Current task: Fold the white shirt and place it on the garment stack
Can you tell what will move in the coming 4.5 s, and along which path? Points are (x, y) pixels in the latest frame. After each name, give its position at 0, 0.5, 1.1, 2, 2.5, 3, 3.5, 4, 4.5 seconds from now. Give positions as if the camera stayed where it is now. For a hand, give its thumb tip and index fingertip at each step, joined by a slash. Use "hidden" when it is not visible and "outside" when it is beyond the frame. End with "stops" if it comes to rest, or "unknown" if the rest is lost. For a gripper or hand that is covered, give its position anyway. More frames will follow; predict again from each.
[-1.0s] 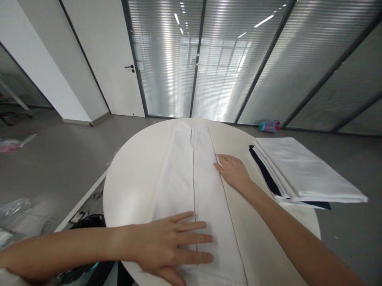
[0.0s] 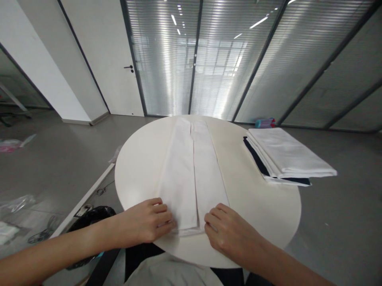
white shirt: (193, 165) (192, 163) (192, 166) (193, 164) (191, 157) stops
left hand: (168, 230)/(172, 228) (176, 216)/(187, 209) (151, 225)/(179, 220) (154, 193)/(168, 193) (169, 162)/(167, 154) (167, 162)/(166, 151) (189, 170)/(193, 160) (190, 169)/(193, 159) (191, 170)/(197, 156)
right hand: (208, 227)/(210, 233) (204, 224)/(205, 221) (226, 207)/(215, 200) (227, 195)/(216, 194) (216, 172)/(216, 174) (219, 174)/(218, 165) (190, 169)/(194, 172) (194, 171)/(197, 176) (198, 169)/(195, 156)

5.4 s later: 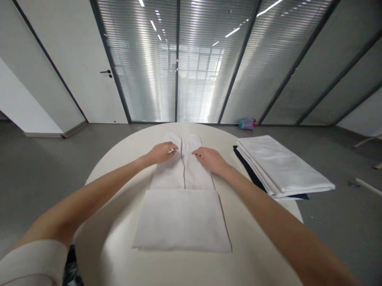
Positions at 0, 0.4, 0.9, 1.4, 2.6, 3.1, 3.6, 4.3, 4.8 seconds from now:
left hand: (175, 152)/(178, 152) (175, 143)/(183, 136) (178, 144)/(181, 139) (178, 131)/(180, 130) (173, 170)/(177, 167) (178, 172)/(177, 168) (176, 171)/(178, 171) (169, 165)/(173, 156) (176, 174)/(178, 159)
right hand: (196, 156)/(191, 154) (195, 142)/(190, 135) (192, 145)/(190, 138) (198, 133)/(195, 130) (194, 173)/(194, 167) (192, 170)/(194, 169) (193, 173)/(194, 172) (195, 171)/(196, 173) (196, 174)/(192, 168)

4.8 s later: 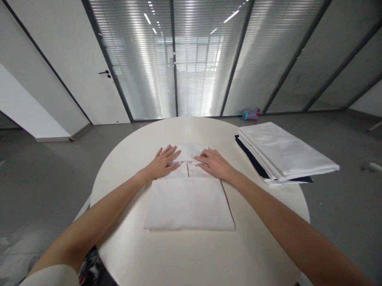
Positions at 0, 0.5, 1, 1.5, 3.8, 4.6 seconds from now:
left hand: (179, 166)/(181, 152) (184, 147)/(187, 144) (197, 156)/(198, 148) (167, 148)/(163, 147) (156, 211)/(155, 176) (156, 203)/(161, 186)
right hand: (198, 164)/(194, 159) (202, 154)/(199, 147) (200, 160)/(199, 151) (203, 157)/(207, 152) (215, 169)/(206, 163) (215, 168)/(207, 163)

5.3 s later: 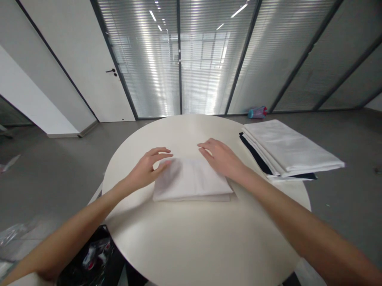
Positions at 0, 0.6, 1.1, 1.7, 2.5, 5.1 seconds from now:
white shirt: (192, 179) (192, 179) (192, 179) (195, 180) (298, 138) (227, 116)
stack of folded white and navy garments: (285, 150) (285, 150) (285, 150) (285, 150) (285, 150) (227, 129)
left hand: (170, 165)/(175, 159) (186, 183)/(188, 163) (195, 195)/(197, 171) (179, 191)/(196, 193) (264, 138)/(274, 139) (214, 128)/(214, 125)
right hand: (201, 152)/(197, 149) (184, 181)/(188, 163) (194, 174)/(198, 159) (211, 166)/(212, 167) (320, 146)/(323, 152) (241, 111)/(243, 115)

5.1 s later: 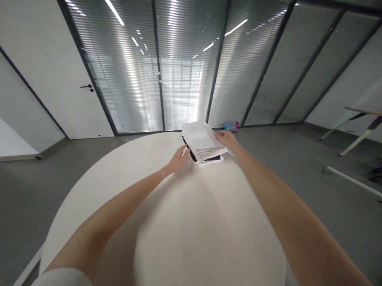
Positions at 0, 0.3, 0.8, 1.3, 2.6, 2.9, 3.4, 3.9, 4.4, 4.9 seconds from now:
left hand: (190, 149)/(190, 144) (165, 195)/(170, 180) (160, 219)/(169, 194) unknown
right hand: (214, 131)/(217, 134) (188, 173)/(182, 162) (177, 222)/(171, 194) unknown

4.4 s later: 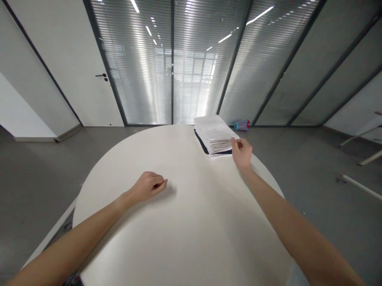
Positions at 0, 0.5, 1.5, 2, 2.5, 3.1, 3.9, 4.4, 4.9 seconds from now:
white shirt: (215, 128) (215, 129) (135, 129) (133, 128) (135, 128) (180, 164) (199, 181) (196, 184) (174, 199)
stack of folded white and navy garments: (215, 141) (216, 142) (135, 146) (128, 146) (137, 144) stops
left hand: (167, 181)/(155, 191) (167, 179)/(154, 188) (116, 140)/(120, 137) (111, 140)/(118, 135) unknown
right hand: (232, 138)/(232, 146) (230, 136)/(230, 139) (142, 141)/(154, 137) (131, 150)/(136, 132) (143, 130)/(141, 125) (198, 183)/(191, 166) (216, 156)/(215, 152) (218, 165)/(212, 158) (247, 152)/(249, 153)

